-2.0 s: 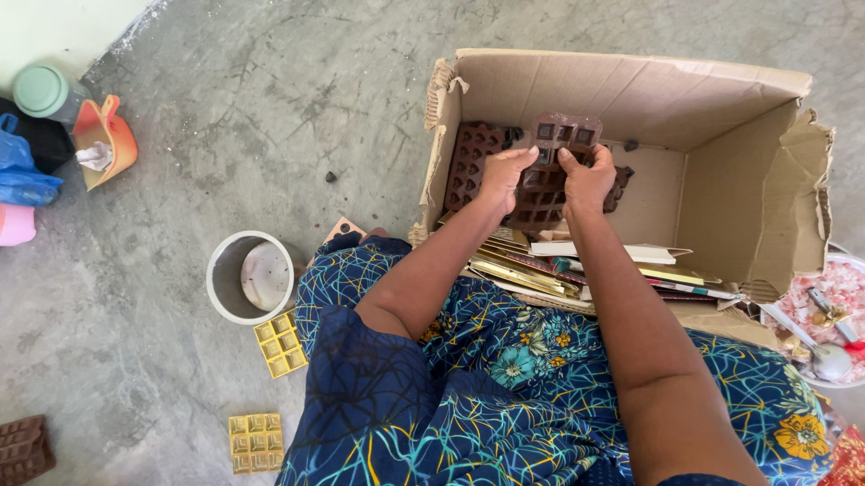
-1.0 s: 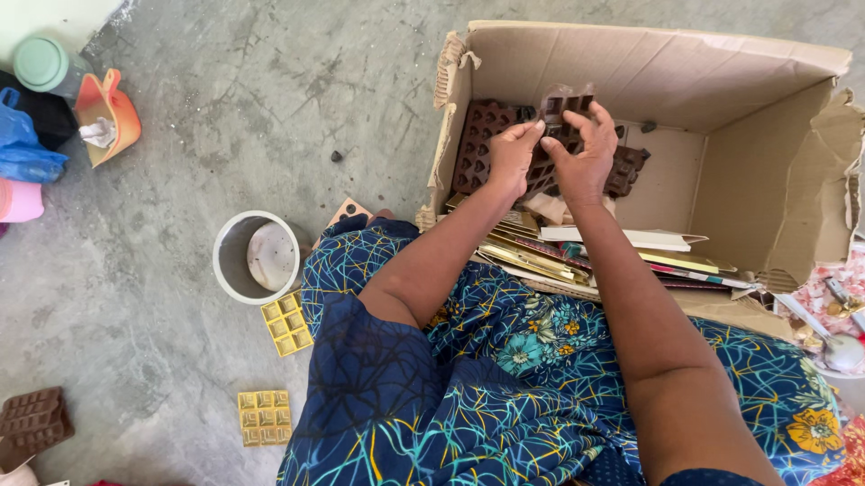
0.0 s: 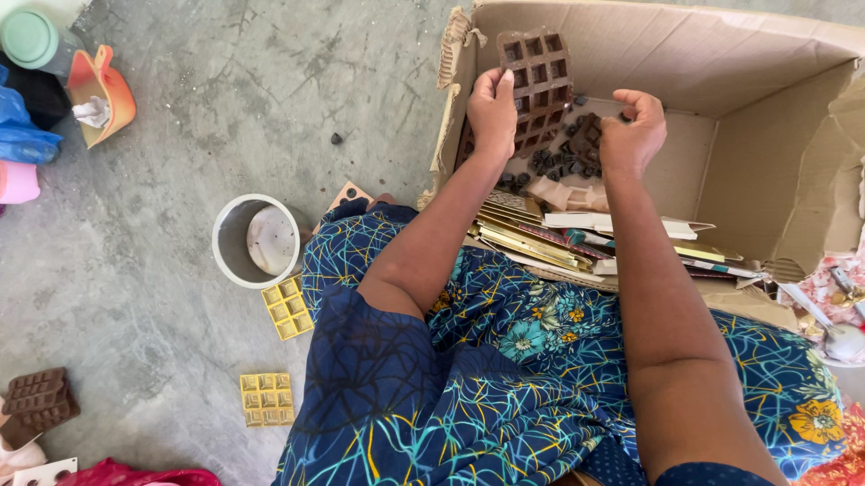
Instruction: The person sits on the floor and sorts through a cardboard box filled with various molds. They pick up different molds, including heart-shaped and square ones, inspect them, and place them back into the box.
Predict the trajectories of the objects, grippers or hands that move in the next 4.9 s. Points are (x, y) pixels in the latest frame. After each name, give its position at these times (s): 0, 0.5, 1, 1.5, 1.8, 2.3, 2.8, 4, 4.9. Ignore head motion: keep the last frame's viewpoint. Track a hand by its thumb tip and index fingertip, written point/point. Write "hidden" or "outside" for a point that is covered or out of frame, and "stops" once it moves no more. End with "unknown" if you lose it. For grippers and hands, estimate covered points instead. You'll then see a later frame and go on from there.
brown square-cavity silicone mold: (535, 92) (523, 74) (517, 85) (514, 87) (516, 98) (507, 111) (511, 118) stops
pile of small dark cubes: (547, 162) (547, 162) (547, 162) (547, 162) (564, 146) (554, 135) (565, 94) stops
left hand: (507, 74)/(511, 72) (482, 64)/(489, 57) (480, 77)/(485, 72) (480, 77)/(486, 72) (487, 84)/(492, 81) (480, 95)/(487, 94) (486, 103)/(491, 102) stops
right hand: (607, 122)/(618, 99) (564, 151)/(565, 139) (534, 192)/(516, 183) (523, 210)/(496, 201) (515, 203)/(498, 197) (559, 163)/(559, 158) (526, 185)/(525, 187) (536, 206)/(521, 198) (539, 210)/(530, 176)

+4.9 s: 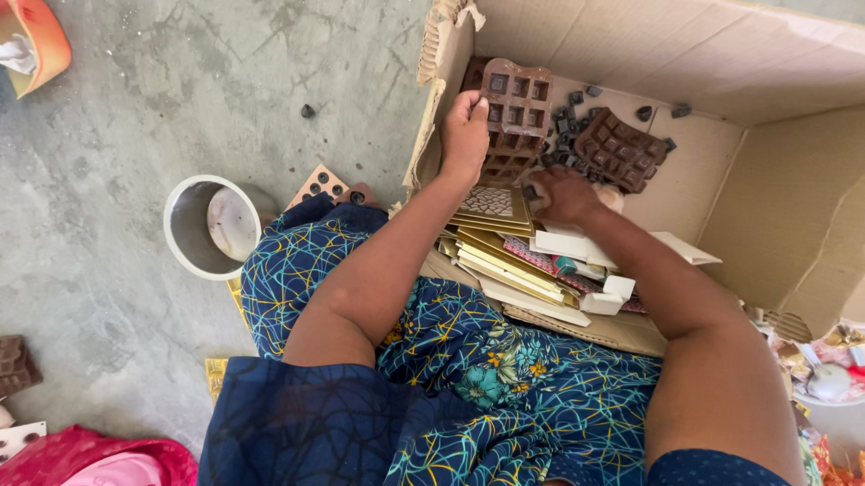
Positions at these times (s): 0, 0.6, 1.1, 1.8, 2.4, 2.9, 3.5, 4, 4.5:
brown square-cavity silicone mold: (511, 120) (514, 124) (520, 123) (539, 230) (536, 225) (549, 197) stops
dark brown chocolate mold: (620, 150) (620, 150) (620, 150) (620, 150) (620, 150) (618, 147) (636, 136) (639, 133) (645, 138)
small beige silicone mold: hidden hidden (655, 190) (681, 219) stops
small beige silicone mold: (608, 198) (608, 198) (608, 198) (595, 186) (656, 182) (727, 166) stops
left hand: (486, 101)/(493, 101) (488, 106)/(493, 103) (493, 107)/(497, 105) (557, 258)/(580, 257) (549, 244)/(575, 226) (535, 205)/(549, 180) (535, 209)/(550, 185) (528, 199)/(542, 174) (532, 204)/(545, 180)
right hand: (536, 221)/(531, 179) (608, 181)/(612, 170) (663, 198)/(666, 192) (613, 220)/(599, 191) (663, 210)/(648, 185) (641, 181)/(650, 153) (663, 140)/(654, 133) (663, 139)/(652, 133) (663, 141)/(672, 132)

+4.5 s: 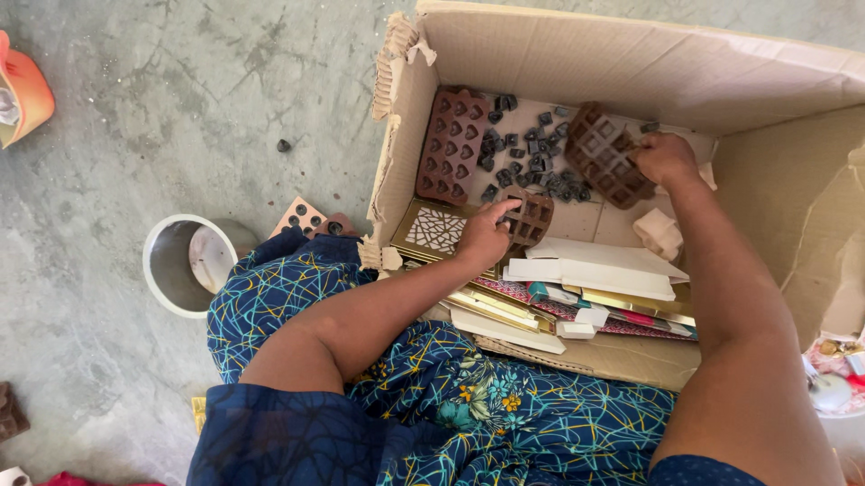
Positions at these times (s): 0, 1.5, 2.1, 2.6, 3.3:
brown square-cavity silicone mold: (523, 217) (438, 124) (440, 125) (452, 120) (484, 153)
dark brown chocolate mold: (611, 155) (602, 179) stops
pile of small dark cubes: (532, 155) (530, 139) (538, 125) (551, 145) (598, 139)
left hand: (505, 225)/(518, 201) (402, 117)/(406, 79) (408, 114)/(415, 78) (417, 120)/(429, 82) (466, 149)/(470, 117)
right hand: (633, 154)/(642, 144) (522, 185)/(504, 156) (518, 159)/(523, 142) (482, 142)/(478, 113) (524, 183)/(528, 156)

